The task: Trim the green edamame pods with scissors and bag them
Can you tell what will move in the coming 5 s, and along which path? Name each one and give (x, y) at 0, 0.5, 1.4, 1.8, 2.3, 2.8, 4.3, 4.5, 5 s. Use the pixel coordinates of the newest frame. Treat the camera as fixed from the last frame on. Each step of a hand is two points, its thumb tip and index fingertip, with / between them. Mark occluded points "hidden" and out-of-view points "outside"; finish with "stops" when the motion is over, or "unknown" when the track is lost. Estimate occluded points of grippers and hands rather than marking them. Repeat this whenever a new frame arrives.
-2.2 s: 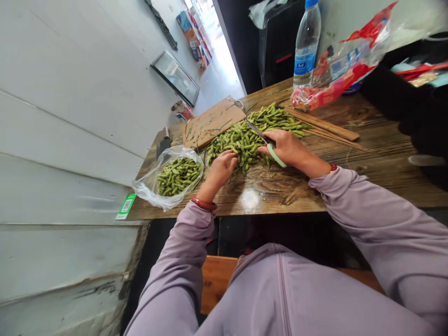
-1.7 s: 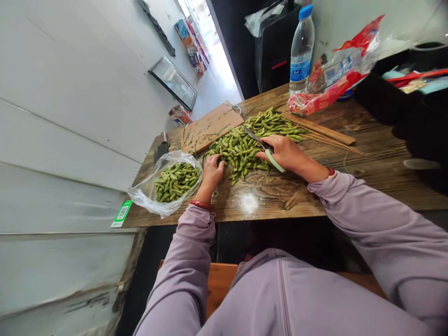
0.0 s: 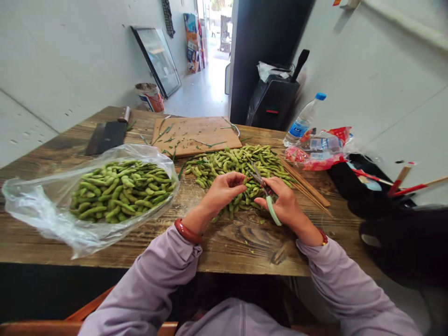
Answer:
left hand: (250, 189)/(248, 184) (255, 190)/(258, 188) (254, 190)/(254, 190) (251, 188)/(252, 188) (246, 179)/(238, 180) (250, 183)/(244, 185) (257, 190)/(258, 188) (259, 193)/(259, 193) (255, 190)/(255, 192)

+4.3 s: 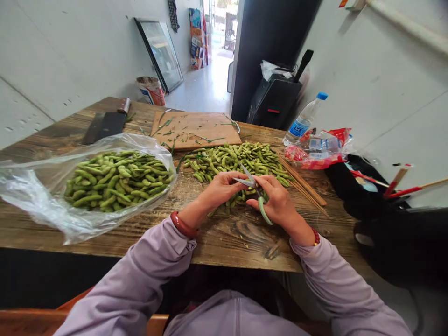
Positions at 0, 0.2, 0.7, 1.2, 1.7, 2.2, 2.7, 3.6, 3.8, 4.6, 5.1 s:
green edamame pod: (239, 182) (239, 184) (240, 181) (236, 171) (240, 179) (242, 182) (235, 170) hidden hidden hidden hidden
left hand: (254, 185)/(255, 184) (255, 188)/(256, 189) (251, 185)/(251, 187) (240, 175)/(244, 173) (248, 181)/(249, 184) (252, 183)/(251, 190) (239, 175)/(242, 174) (236, 193)/(234, 195) (242, 184)/(239, 186) (250, 186)/(252, 187) (248, 186)/(251, 187)
right hand: (248, 200)/(250, 177) (247, 201)/(248, 180) (249, 200)/(248, 182) (252, 194)/(254, 178) (248, 201)/(249, 179) (249, 200)/(249, 182) (251, 194)/(253, 180) (252, 194)/(254, 179) (252, 194)/(254, 179) (247, 204)/(248, 182) (247, 203)/(247, 186)

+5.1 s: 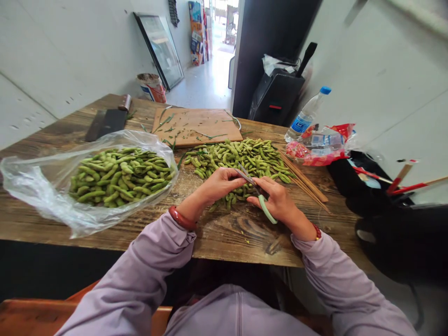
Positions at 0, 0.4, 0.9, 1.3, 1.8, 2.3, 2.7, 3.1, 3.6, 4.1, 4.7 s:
left hand: (249, 182)/(252, 183) (249, 182)/(251, 186) (244, 171)/(241, 171) (247, 176)/(242, 174) (248, 176)/(247, 187) (252, 181)/(249, 181) (254, 181)/(249, 182) (251, 184)/(249, 183) (249, 183)/(246, 183) (239, 177)/(240, 176) (237, 193)/(238, 191)
right hand: (249, 199)/(248, 182) (249, 199)/(247, 183) (251, 192)/(253, 176) (250, 195)/(252, 175) (251, 195)/(250, 177) (249, 198)/(249, 176) (248, 198)/(249, 179) (249, 197)/(249, 181) (249, 196)/(249, 181) (254, 190)/(255, 174) (254, 190)/(254, 175)

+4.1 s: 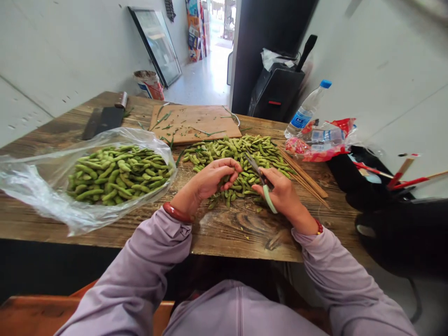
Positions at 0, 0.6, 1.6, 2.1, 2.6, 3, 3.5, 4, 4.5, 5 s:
scissors with pale green handles: (262, 180) (260, 180) (257, 186) (257, 188) (257, 186) (260, 183) stops
green edamame pod: hidden hidden (237, 173) (239, 175) (238, 173) (232, 164) (239, 171) (237, 168) (228, 166) hidden
left hand: (237, 174)/(238, 172) (236, 189)/(237, 187) (250, 176)/(248, 176) (253, 179)/(253, 179) (249, 178)/(247, 179) (241, 166)/(234, 167) (247, 173)/(240, 173) (246, 169)/(238, 172) (236, 159)/(229, 166) (232, 177)/(235, 179)
right hand: (252, 186)/(254, 171) (253, 187)/(253, 171) (248, 194)/(248, 174) (247, 196)/(247, 176) (248, 193)/(248, 178) (247, 192)/(252, 172) (246, 194)/(250, 173) (248, 193)/(250, 176) (249, 191)/(250, 176) (250, 188)/(252, 173)

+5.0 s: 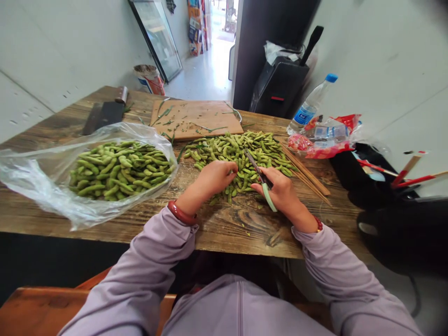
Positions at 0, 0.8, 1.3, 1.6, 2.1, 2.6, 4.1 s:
left hand: (234, 174)/(237, 176) (243, 164)/(238, 168) (245, 168)/(238, 168) (245, 163)/(244, 165) (244, 165)/(241, 166) (244, 163)/(243, 167) (249, 174)/(249, 174)

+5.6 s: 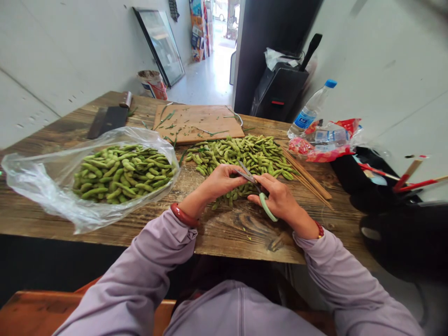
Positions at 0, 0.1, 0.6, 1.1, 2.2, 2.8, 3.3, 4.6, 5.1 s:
green edamame pod: (239, 175) (239, 175) (238, 174) (238, 173) (241, 172) (239, 168) (227, 170) hidden hidden
left hand: (252, 181)/(252, 181) (252, 180)/(253, 181) (250, 181)/(252, 182) (249, 180)/(250, 181) (251, 176)/(245, 174) (246, 171)/(241, 173) (236, 160)/(233, 167) (238, 174)/(235, 175) (243, 167)/(239, 168)
right hand: (249, 197)/(248, 179) (249, 197)/(248, 180) (250, 196)/(248, 180) (251, 196)/(248, 180) (249, 194)/(251, 174) (250, 194)/(250, 178) (253, 189)/(254, 175) stops

